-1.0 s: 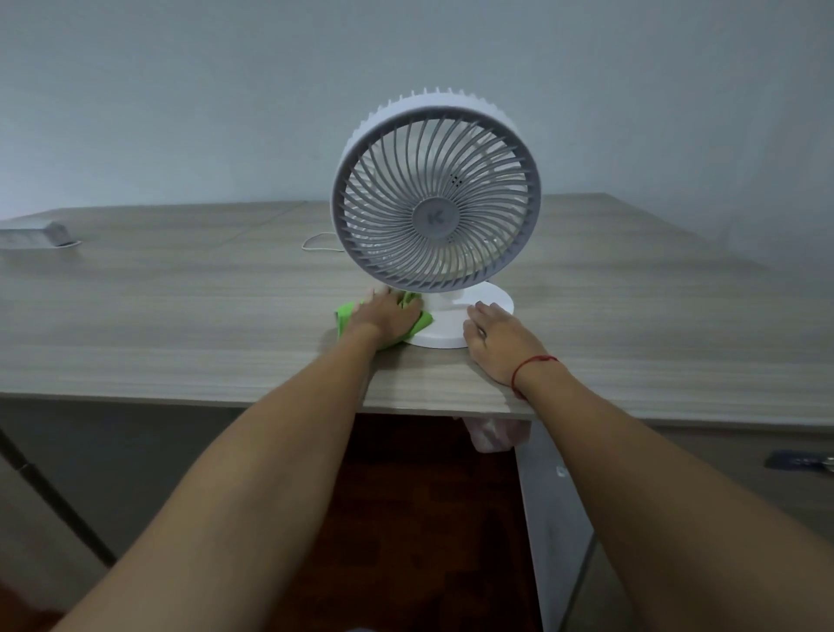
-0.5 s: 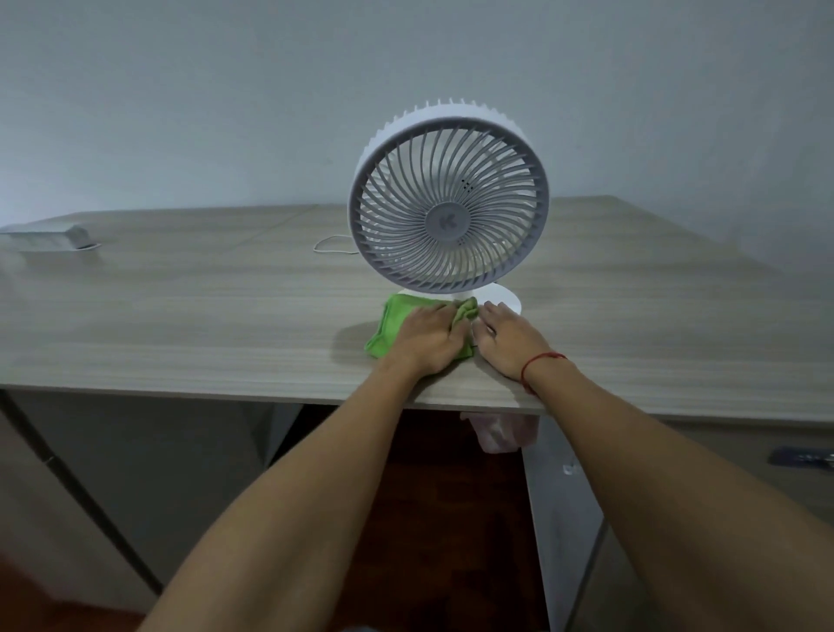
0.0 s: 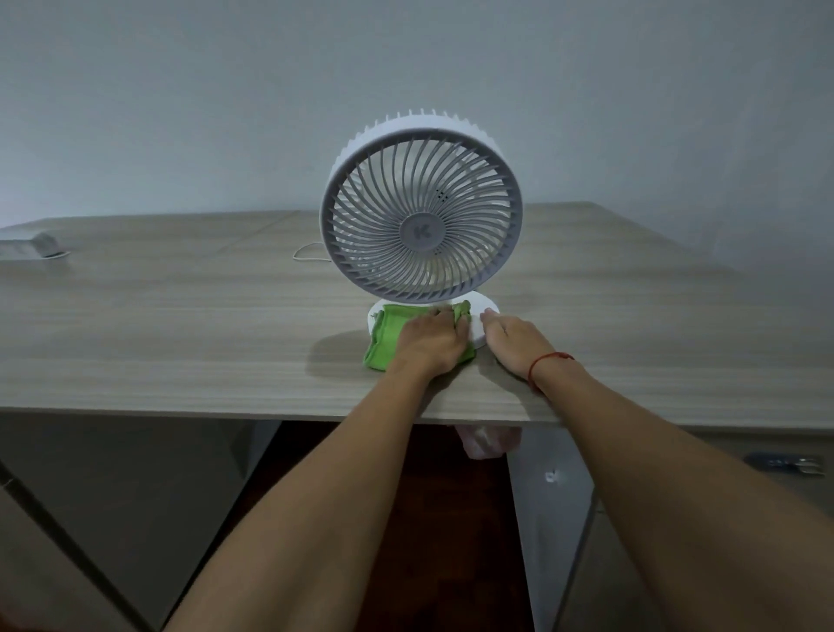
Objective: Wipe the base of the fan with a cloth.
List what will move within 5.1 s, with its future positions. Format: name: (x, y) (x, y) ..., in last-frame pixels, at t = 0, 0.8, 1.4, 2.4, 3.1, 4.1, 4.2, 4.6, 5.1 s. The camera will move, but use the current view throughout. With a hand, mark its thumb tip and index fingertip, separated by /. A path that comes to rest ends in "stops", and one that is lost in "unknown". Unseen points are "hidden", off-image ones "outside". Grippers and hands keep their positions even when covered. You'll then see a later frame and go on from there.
green cleaning cloth: (414, 335) (425, 337) (462, 326) (452, 322) (437, 346) (434, 364) (433, 361) (336, 355) (235, 354)
left hand: (460, 315)/(446, 323) (388, 325)/(392, 318) (385, 325)/(388, 316) (388, 326)/(390, 317) (389, 304)/(364, 331) (413, 327)/(401, 332) (412, 320)/(401, 328) (306, 310)/(307, 332) (207, 316)/(198, 331)
right hand: (489, 315)/(484, 315) (434, 318)/(457, 306) (465, 312)/(471, 318) (458, 314)/(468, 323) (457, 314)/(471, 336) (441, 353)/(449, 355) (431, 342)/(444, 347) (350, 320)/(362, 334) (263, 320)/(276, 326)

